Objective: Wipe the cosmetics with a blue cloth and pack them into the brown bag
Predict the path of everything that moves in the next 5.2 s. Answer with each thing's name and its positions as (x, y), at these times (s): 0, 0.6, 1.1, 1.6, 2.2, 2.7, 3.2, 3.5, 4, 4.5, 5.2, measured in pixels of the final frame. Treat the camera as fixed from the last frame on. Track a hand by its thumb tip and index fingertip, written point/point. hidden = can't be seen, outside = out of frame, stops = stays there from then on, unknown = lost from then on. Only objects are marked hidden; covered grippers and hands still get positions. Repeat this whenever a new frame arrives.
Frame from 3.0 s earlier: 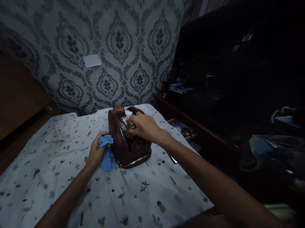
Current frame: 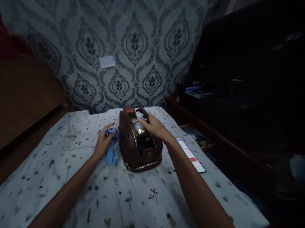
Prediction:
blue cloth: (112, 146) (89, 141) stops
left hand: (114, 129)/(113, 122) (103, 132)/(100, 127) (130, 104)/(131, 111) (131, 104)/(130, 104) (136, 105)/(134, 98) (139, 107)/(139, 105) (135, 113)/(142, 108) (133, 115)/(142, 109) (133, 116)/(141, 110) (133, 115)/(137, 107) (132, 127)/(130, 114)

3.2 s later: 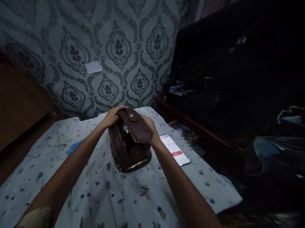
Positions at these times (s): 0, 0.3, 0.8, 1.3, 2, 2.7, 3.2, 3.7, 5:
left hand: (122, 115)/(129, 110) (121, 117)/(129, 111) (122, 118)/(129, 112) (121, 117)/(124, 109) (119, 129)/(117, 116) (110, 109)/(111, 119) (115, 109)/(114, 110) unknown
right hand: (134, 122)/(132, 119) (144, 129)/(140, 124) (136, 136)/(134, 122) (128, 131)/(134, 120) (125, 130)/(129, 117) (120, 134)/(124, 122) (120, 135)/(125, 122) (119, 135)/(125, 123) (122, 132)/(129, 119)

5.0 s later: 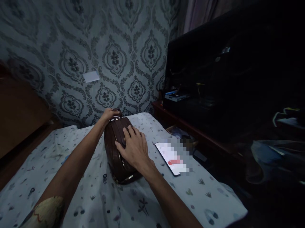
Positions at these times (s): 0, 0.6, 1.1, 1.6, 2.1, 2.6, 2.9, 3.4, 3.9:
left hand: (123, 112)/(119, 113) (113, 119)/(108, 121) (111, 118)/(108, 120) (123, 116)/(119, 116) (123, 114)/(119, 116) (113, 119)/(110, 121) (111, 119)/(109, 122) (112, 121)/(110, 124) (125, 116)/(121, 117)
right hand: (117, 141)/(124, 127) (117, 140)/(124, 128) (118, 139)/(124, 127) (118, 140)/(124, 128) (117, 140)/(124, 129) (121, 143)/(125, 132) (123, 145)/(126, 134) (124, 145)/(127, 133) (126, 146)/(129, 136)

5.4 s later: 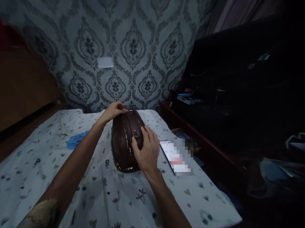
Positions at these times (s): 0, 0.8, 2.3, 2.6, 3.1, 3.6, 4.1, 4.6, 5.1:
left hand: (127, 111)/(124, 109) (122, 110)/(119, 114) (125, 115)/(122, 113) (121, 112)/(120, 114) (123, 113)/(121, 115) (138, 112)/(135, 114) (135, 114)/(134, 113) (122, 114)/(119, 119) (129, 117)/(129, 112)

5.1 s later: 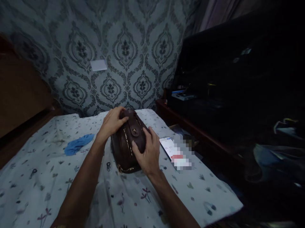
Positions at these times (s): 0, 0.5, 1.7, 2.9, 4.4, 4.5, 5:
left hand: (127, 117)/(126, 112) (136, 113)/(131, 115) (121, 116)/(117, 121) (125, 129)/(121, 123) (137, 115)/(131, 117) stops
right hand: (135, 141)/(142, 128) (135, 141)/(141, 129) (128, 144)/(136, 130) (133, 142)/(138, 128) (126, 143)/(142, 127) (126, 143)/(142, 127) (126, 144)/(140, 129)

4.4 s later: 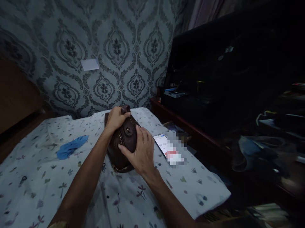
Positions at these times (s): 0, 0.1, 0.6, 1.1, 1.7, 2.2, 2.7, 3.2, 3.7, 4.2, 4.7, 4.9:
left hand: (130, 114)/(124, 117) (130, 114)/(124, 117) (130, 113)/(126, 117) (130, 113)/(125, 117) (131, 116)/(126, 116) (117, 129)/(117, 118) (119, 132)/(117, 119) (118, 133)/(118, 120) (117, 130)/(119, 122) (112, 119)/(116, 119) (114, 122)/(117, 124) (114, 122)/(116, 123)
right hand: (120, 143)/(135, 126) (120, 143)/(135, 126) (119, 144)/(133, 128) (120, 144)/(132, 128) (118, 144)/(132, 129) (120, 143)/(133, 128) (120, 144)/(134, 125) (122, 146)/(125, 134) (123, 149)/(119, 142) stops

